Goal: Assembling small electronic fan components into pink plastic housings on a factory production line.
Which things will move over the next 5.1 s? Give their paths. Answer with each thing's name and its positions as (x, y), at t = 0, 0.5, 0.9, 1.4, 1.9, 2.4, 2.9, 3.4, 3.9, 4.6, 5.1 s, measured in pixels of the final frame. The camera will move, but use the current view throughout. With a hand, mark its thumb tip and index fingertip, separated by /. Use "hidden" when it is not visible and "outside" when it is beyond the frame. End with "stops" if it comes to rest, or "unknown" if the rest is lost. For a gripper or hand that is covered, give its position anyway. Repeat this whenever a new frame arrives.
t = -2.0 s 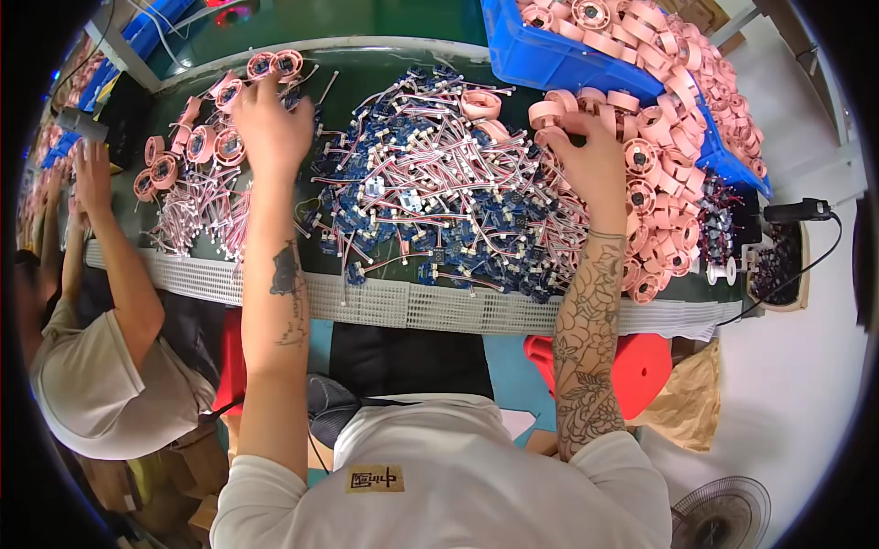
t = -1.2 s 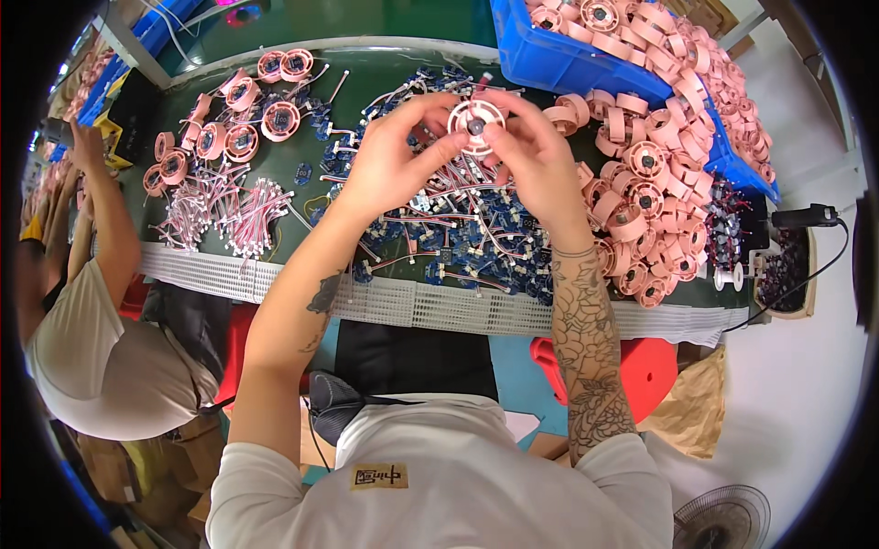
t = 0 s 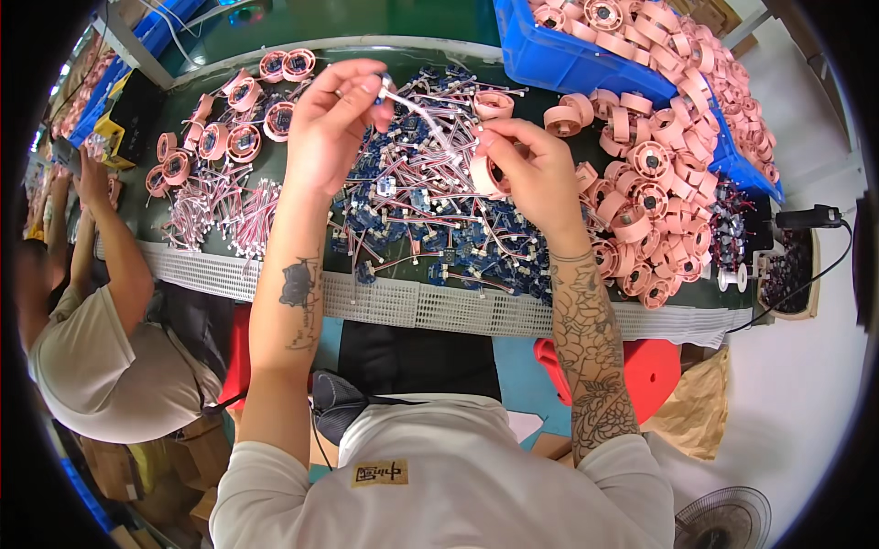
pink round fan housing: (490, 174) (486, 173) (490, 171) (492, 170) (494, 169) (487, 178) (469, 164) (449, 156) (446, 153) (447, 147) (429, 125)
small blue circuit board with wires: (383, 86) (451, 141) (454, 143) (455, 145) (457, 145) (462, 146) (491, 111) hidden hidden (480, 138) (486, 134)
left hand: (365, 81)/(379, 67) (444, 141)/(454, 128) (444, 141)/(452, 129) (446, 142)/(450, 133) (445, 145)/(452, 134) (452, 145)/(456, 135) (476, 215)/(482, 116) (467, 196)/(470, 137) (459, 181)/(467, 128) (467, 193)/(464, 117) (447, 149)/(447, 98)
right hand: (483, 141)/(481, 132) (472, 153)/(472, 142) (468, 156)/(472, 145) (467, 158)/(471, 147) (465, 158)/(470, 148) (466, 156)/(471, 148) (495, 130)/(493, 122) (475, 165)/(481, 149) (486, 151)/(499, 143) (481, 154)/(487, 146) (485, 155)/(487, 116)

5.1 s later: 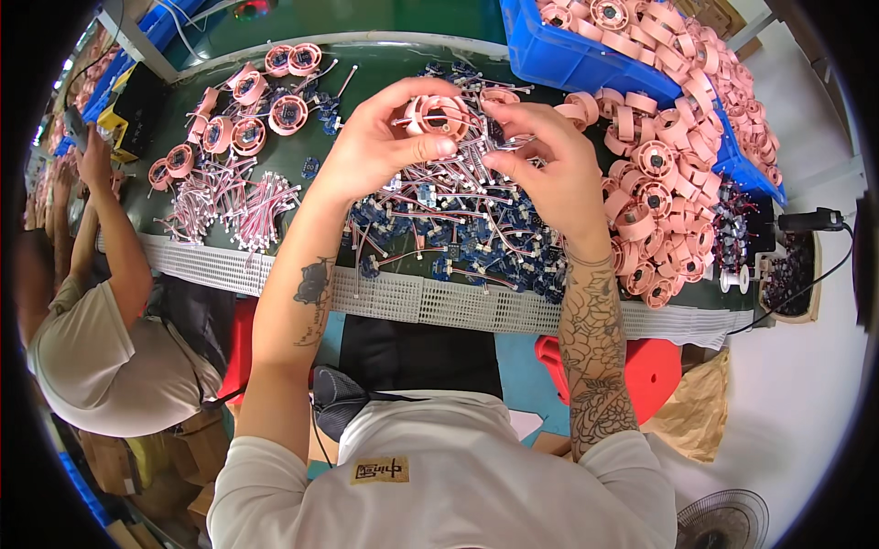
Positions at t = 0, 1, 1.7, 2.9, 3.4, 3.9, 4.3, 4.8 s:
pink round fan housing: (435, 119) (462, 144) (461, 137) (476, 138) (339, 86) (277, 104) (286, 118) (286, 118)
pink round fan housing: (570, 115) (570, 115) (570, 115) (570, 115) (571, 119) (586, 108) (499, 137) (495, 140)
small blue circuit board with wires: (492, 129) (480, 146) (470, 137) (476, 134) (339, 85) (309, 103) (286, 118) (286, 118)
left hand: (453, 143)/(454, 93) (467, 187)/(468, 113) (476, 178)/(468, 102) (470, 176)/(481, 100) (361, 89)/(342, 65) (292, 73)/(270, 61) (381, 106)/(377, 94) (372, 111)/(369, 97)
right hand: (491, 150)/(494, 112) (489, 138)/(490, 131) (477, 147)/(487, 128) (475, 141)/(481, 120) (564, 118)/(576, 98) (573, 108)/(584, 98) (487, 157)/(503, 123) (516, 118)/(513, 106)

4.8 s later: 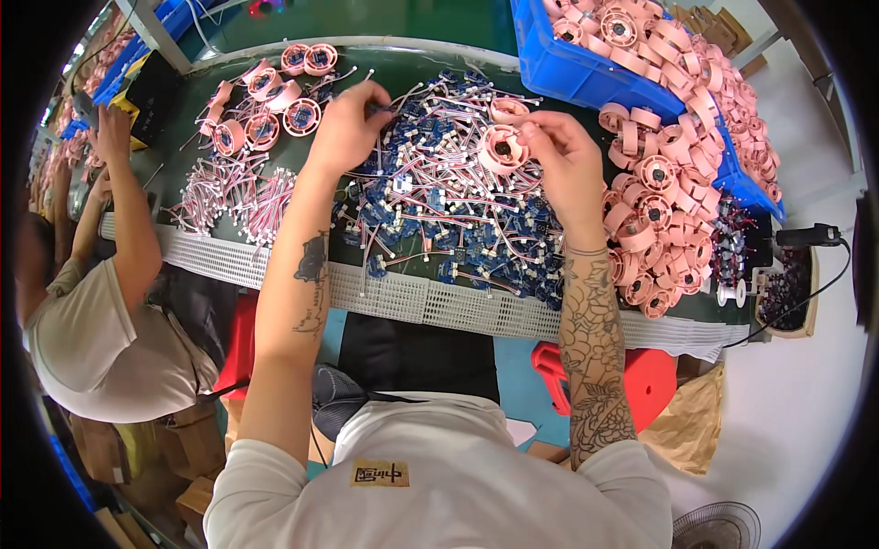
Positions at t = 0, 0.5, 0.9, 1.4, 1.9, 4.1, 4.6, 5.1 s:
pink round fan housing: (504, 150) (489, 168) (479, 175) (478, 175) (480, 174) (466, 144) (467, 144) (471, 158)
small blue circuit board with wires: (375, 110) (456, 134) (469, 140) (471, 145) (474, 146) (501, 131) (510, 140) (481, 157)
left hand: (385, 116)/(383, 101) (449, 135)/(459, 120) (462, 138)/(468, 125) (461, 149)/(465, 133) (463, 147)/(468, 135) (461, 170)/(476, 116) (456, 177)/(471, 117) (459, 187)/(480, 130)
right hand: (525, 129)/(523, 117) (491, 149)/(495, 128) (487, 161)/(483, 149) (482, 162)/(487, 155) (481, 159)/(486, 152) (471, 159)/(490, 152) (519, 144)/(516, 121) (488, 157)/(495, 145)

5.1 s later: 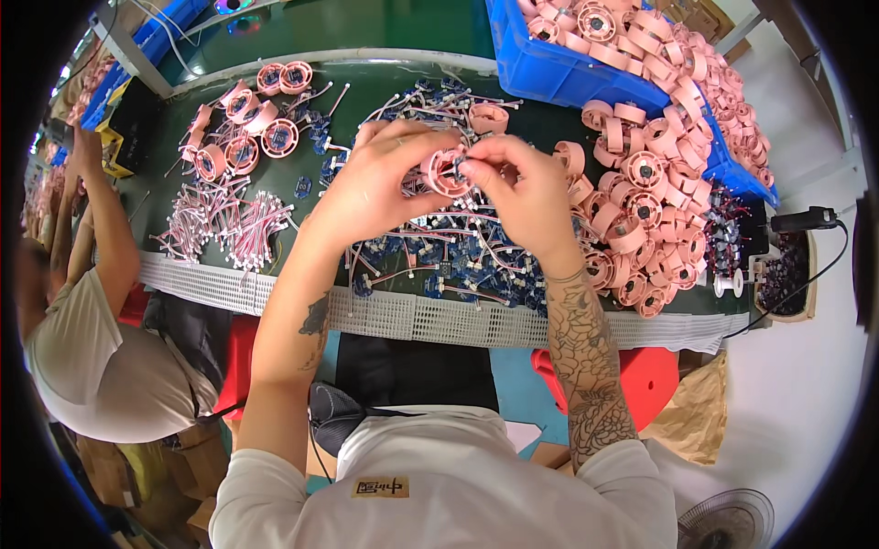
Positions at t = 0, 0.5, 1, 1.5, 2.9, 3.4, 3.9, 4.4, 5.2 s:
pink round fan housing: (446, 172) (448, 170) (461, 171) (463, 165) (220, 124) stops
pink round fan housing: (569, 159) (569, 159) (569, 159) (569, 159) (584, 138) (490, 163) (497, 162) (486, 173) (466, 167)
small blue circuit board with wires: (459, 167) (453, 169) (457, 176) (456, 170) hidden (222, 130) stops
small blue circuit board with wires: hidden hidden hidden hidden hidden hidden hidden (365, 111) (402, 162)
left hand: (438, 200)/(456, 140) (445, 203)/(457, 140) (455, 210)/(465, 138) (452, 208)/(465, 140) (241, 121)/(205, 118) (346, 121)/(343, 112) (378, 123)/(378, 112) (367, 112)/(361, 97) (394, 149)/(395, 153)
right hand: (465, 168)/(473, 154) (457, 173)/(470, 149) (460, 175)/(454, 137) (454, 170)/(460, 131) (578, 144)/(589, 125) (494, 184)/(479, 148) (466, 165)/(491, 132) (472, 151)/(483, 135) (449, 166)/(454, 153)

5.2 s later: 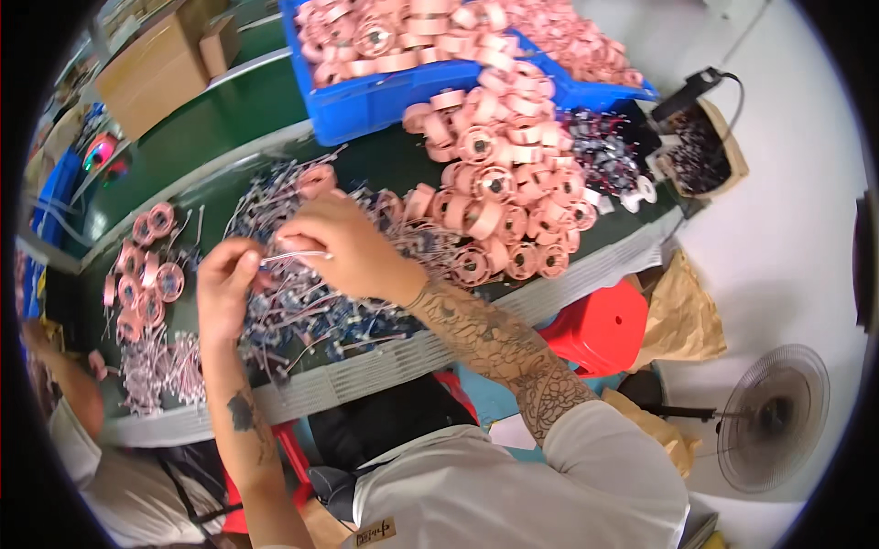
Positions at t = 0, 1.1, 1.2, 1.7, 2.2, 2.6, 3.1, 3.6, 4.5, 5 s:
pink round fan housing: (305, 242) (307, 262) (310, 262) (306, 265) (305, 262) (310, 262) (310, 253) (278, 245) (258, 250) (283, 249)
small blue circuit board with wires: (261, 259) (284, 253) (285, 252) (286, 254) (290, 251) (292, 250) hidden hidden hidden (300, 201)
left hand: (253, 250)/(259, 251) (275, 257)/(280, 242) (275, 255)/(280, 243) (280, 253)/(284, 239) (282, 250)/(286, 238) (285, 250)/(288, 240) (277, 247)/(280, 235) (276, 257)/(256, 211) (257, 269)/(241, 218) (317, 285)/(282, 214)
right hand: (294, 246)/(293, 234) (299, 262)/(307, 247) (301, 264)/(309, 250) (307, 255)/(305, 247) (301, 256)/(305, 249) (302, 254)/(308, 248) (293, 247)/(301, 243) (272, 213)/(281, 206) (269, 231)/(274, 223) (305, 228)/(303, 228)

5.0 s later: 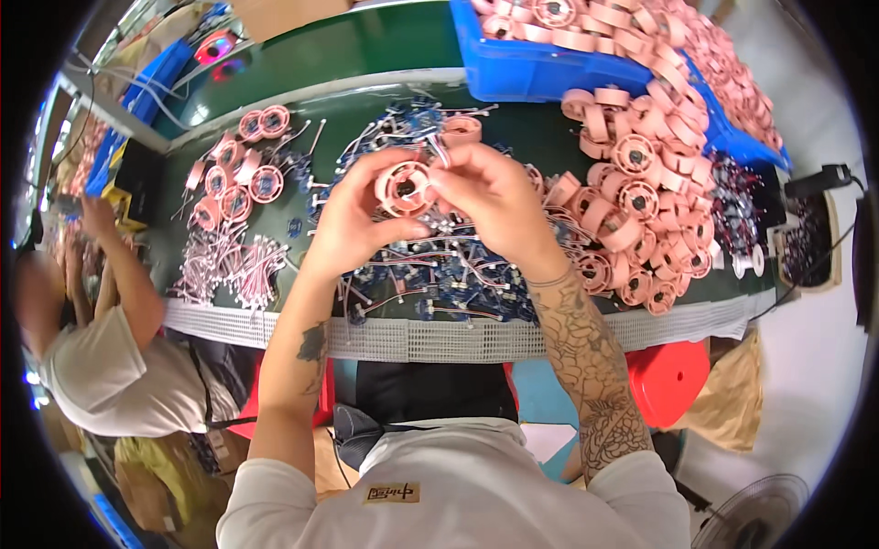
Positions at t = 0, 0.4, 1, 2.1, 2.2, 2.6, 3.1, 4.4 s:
pink round fan housing: (407, 189) (407, 196) (398, 188) (403, 192) (403, 193) (403, 193) (413, 194) (316, 147)
small blue circuit board with wires: (437, 145) (426, 132) (452, 147) (422, 189) (420, 192) (413, 194) (410, 193) (315, 147)
left hand: (427, 237)/(410, 153) (423, 243)/(417, 155) (422, 230)/(408, 159) (425, 235)/(409, 156) (423, 239)/(410, 160) (421, 242)/(411, 159) (424, 247)/(412, 158) (331, 160)/(300, 132)
right hand: (435, 175)/(431, 174) (429, 186)/(425, 179) (420, 198)/(432, 170) (428, 192)/(422, 173) (426, 193)/(422, 178) (420, 197)/(423, 171) (409, 197)/(405, 164) (476, 138)/(479, 121)

